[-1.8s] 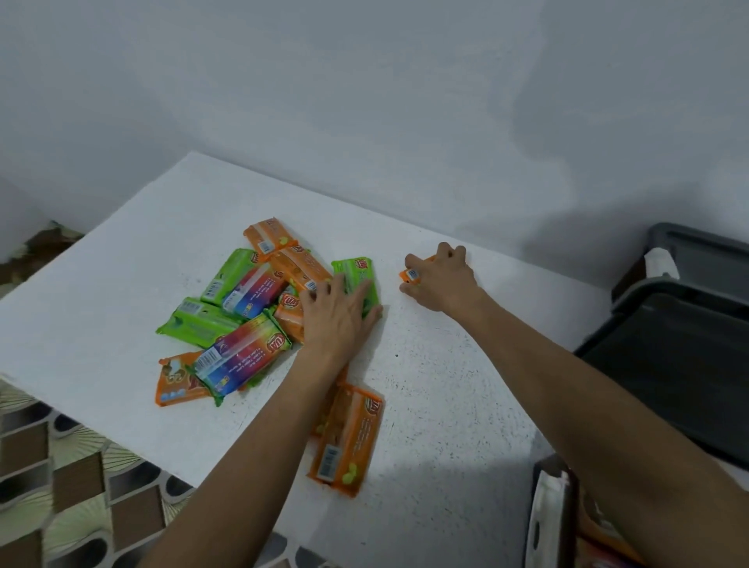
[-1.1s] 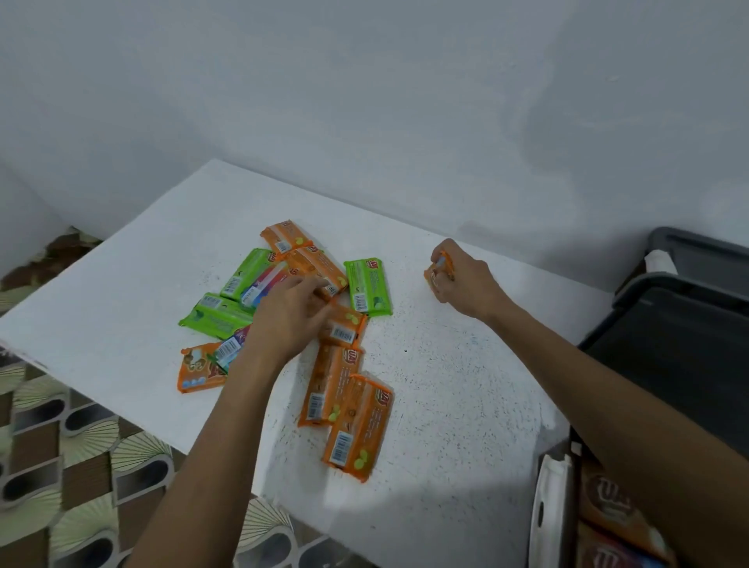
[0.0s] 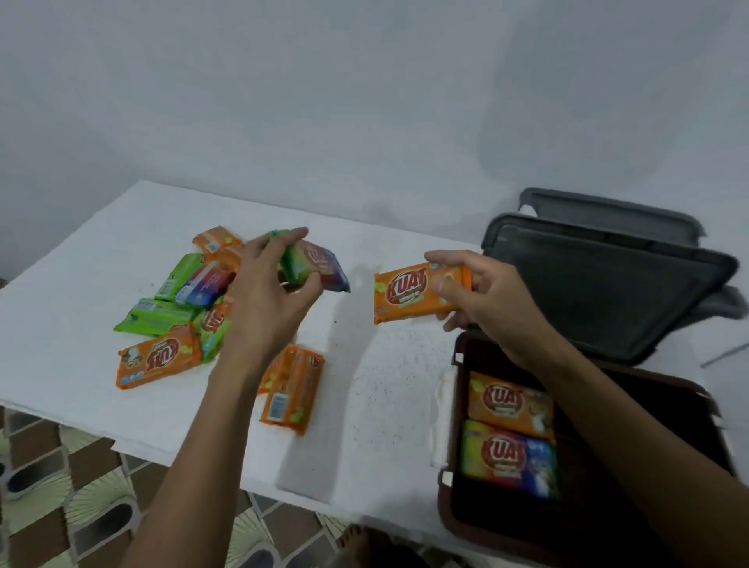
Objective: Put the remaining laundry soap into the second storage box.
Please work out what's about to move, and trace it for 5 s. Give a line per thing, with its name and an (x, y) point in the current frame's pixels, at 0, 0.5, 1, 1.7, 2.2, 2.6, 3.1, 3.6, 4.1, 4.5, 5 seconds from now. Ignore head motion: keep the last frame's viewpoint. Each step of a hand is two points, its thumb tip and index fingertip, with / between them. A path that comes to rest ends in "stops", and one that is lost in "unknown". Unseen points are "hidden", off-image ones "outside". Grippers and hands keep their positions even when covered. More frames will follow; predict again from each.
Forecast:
orange soap bar: (421, 292) (546, 357) (514, 400) (509, 399) stops
rainbow soap bar: (311, 263) (466, 291) (493, 318) (498, 328) (533, 377) (521, 454) (513, 456) stops
left hand: (315, 271)/(305, 227) (438, 308)/(432, 262) (466, 326)/(460, 286) (476, 331)/(473, 290) (507, 378)/(502, 327) (462, 355)/(470, 331) (464, 360)/(470, 333) (414, 371)/(419, 342) (250, 309)/(254, 294) (209, 282)/(203, 273) (215, 293)/(205, 272)
right hand: (436, 281)/(428, 258) (581, 369)/(564, 342) (533, 400)/(526, 380) (574, 371)/(572, 359) (575, 395)/(559, 361) (555, 461)/(544, 427) (540, 467)/(541, 440) (504, 351)/(500, 331) (302, 284)/(305, 271) (235, 268)/(243, 256) (231, 270)/(236, 258)

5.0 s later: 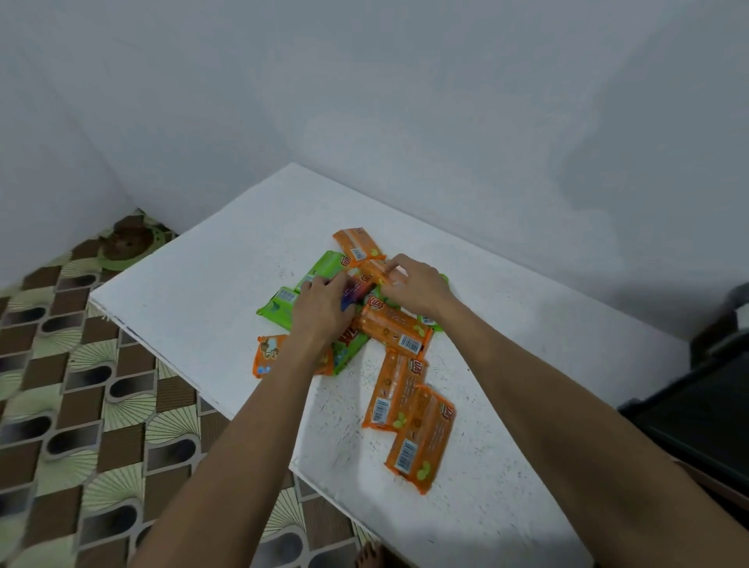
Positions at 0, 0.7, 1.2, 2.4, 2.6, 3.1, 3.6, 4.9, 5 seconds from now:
orange soap bar: (378, 273) (511, 294) outside outside (730, 567) stops
rainbow soap bar: (355, 289) (440, 310) (632, 394) (711, 457) (730, 478) outside outside outside outside
left hand: (355, 303)/(349, 278) (470, 331)/(421, 258) (672, 440)/(637, 346) outside/(731, 430) outside outside (725, 535)/(718, 502) (647, 507)/(657, 486) (604, 481)/(619, 466)
right hand: (380, 286)/(384, 273) (543, 298)/(530, 295) outside outside outside outside outside outside outside/(748, 525)

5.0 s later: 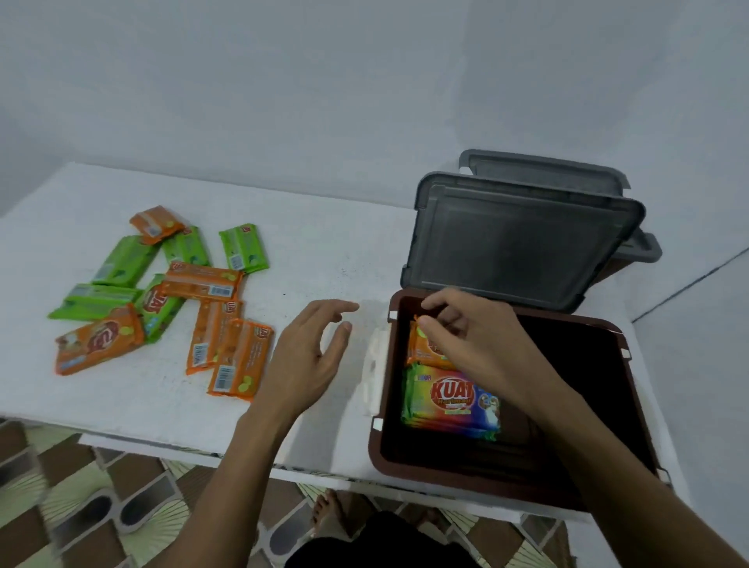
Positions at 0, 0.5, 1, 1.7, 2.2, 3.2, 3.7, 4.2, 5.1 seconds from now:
green soap bar: (243, 248) (243, 248) (236, 242) (263, 232) (312, 240) (596, 398) (536, 415) (533, 423) (541, 425)
orange soap bar: (241, 358) (241, 358) (246, 356) (250, 343) (247, 318) (468, 279) (464, 283) (472, 285) (568, 343)
left hand: (344, 322)/(356, 308) (227, 349)/(206, 326) (242, 367)/(222, 340) (261, 375)/(241, 348) (266, 341)/(246, 295) (476, 296)/(435, 261) (475, 299)/(434, 263) (479, 303)/(446, 265) (497, 319)/(481, 274)
right hand: (420, 317)/(420, 306) (257, 281)/(259, 270) (248, 259)/(220, 254) (276, 232)/(267, 217) (332, 227)/(315, 216) (602, 390)/(582, 362) (546, 421)/(523, 388) (549, 422)/(523, 386) (601, 332)/(591, 310)

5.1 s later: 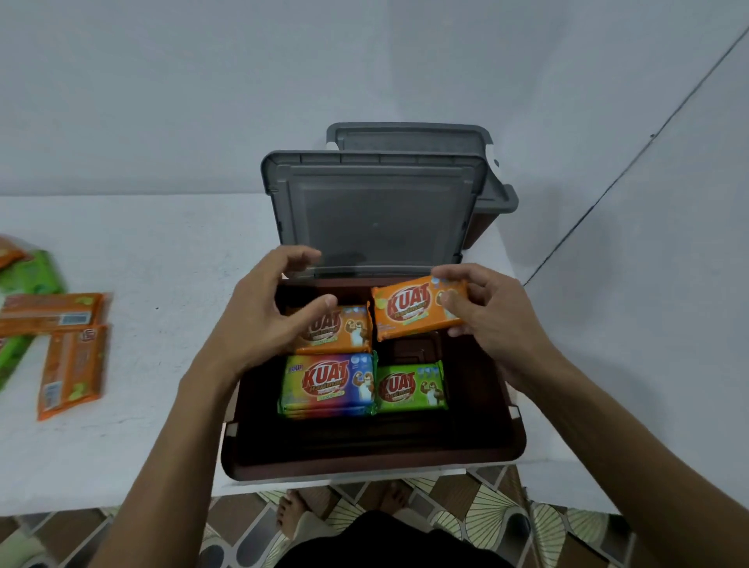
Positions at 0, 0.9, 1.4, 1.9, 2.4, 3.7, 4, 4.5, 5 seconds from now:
orange soap bar: (419, 306) (403, 340) (398, 348) (396, 347) (396, 346) hidden hidden hidden hidden
orange soap bar: (52, 313) (52, 313) (52, 313) (52, 313) (52, 313) (37, 313) (37, 315) (50, 276) (104, 242)
orange soap bar: (73, 369) (73, 369) (73, 369) (73, 369) (73, 369) (79, 361) (87, 363) (96, 357) (92, 325)
left hand: (334, 297)/(320, 254) (323, 310)/(307, 270) (322, 312)/(308, 275) (322, 314)/(309, 275) (321, 313)/(308, 276) (84, 376)/(43, 367) (90, 375)/(44, 365) (107, 373)/(50, 361) (65, 335)/(9, 296)
right hand: (444, 290)/(434, 270) (423, 343)/(413, 323) (414, 350)/(410, 332) (406, 409)/(391, 343) (412, 384)/(390, 340) (40, 315)/(39, 300) (33, 336)/(38, 306) (29, 257)/(45, 280) (109, 230)/(106, 207)

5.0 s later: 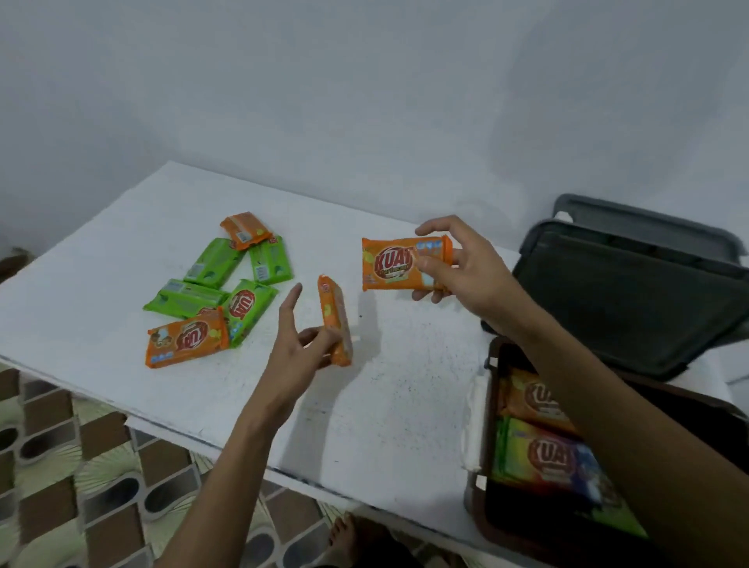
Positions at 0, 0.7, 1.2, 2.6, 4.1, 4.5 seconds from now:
orange soap bar: (406, 263) (737, 400) (725, 460) (701, 476) hidden hidden
orange soap bar: (335, 320) (561, 339) (648, 393) outside (707, 467) outside
left hand: (335, 327)/(304, 281) (505, 319)/(476, 275) (569, 359)/(543, 318) (596, 373)/(587, 324) (538, 370)/(535, 339) (542, 374)/(538, 349)
right hand: (417, 256)/(418, 235) (721, 383)/(708, 345) (702, 437)/(690, 410) (675, 387)/(664, 353) (654, 450)/(643, 423) (718, 417)/(684, 388)

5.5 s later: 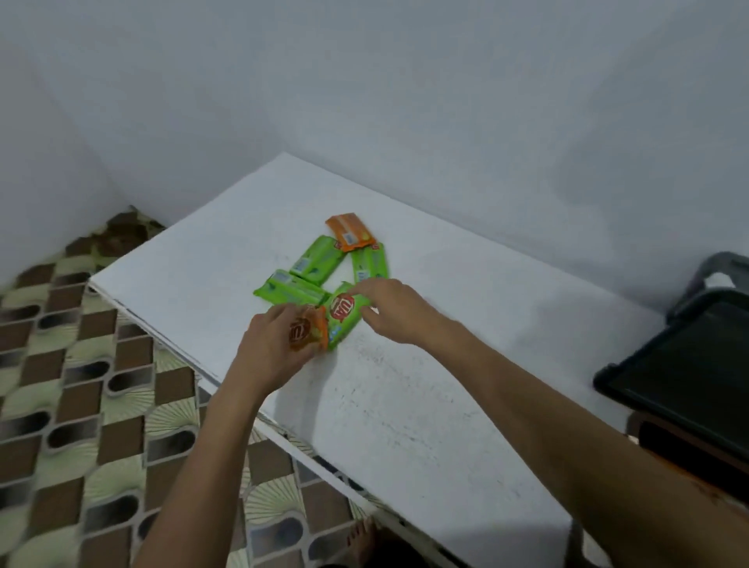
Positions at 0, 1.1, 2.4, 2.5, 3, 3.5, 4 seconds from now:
green soap bar: (344, 312) (401, 326) outside outside outside outside outside
orange soap bar: (303, 330) (314, 319) outside outside outside outside outside
left hand: (315, 349)/(304, 314) (331, 320)/(306, 309) (710, 392)/(674, 358) (727, 409)/(684, 369) outside/(702, 412) (742, 458)/(705, 415) outside/(728, 425)
right hand: (363, 308)/(351, 295) (394, 331)/(391, 292) outside outside outside outside outside

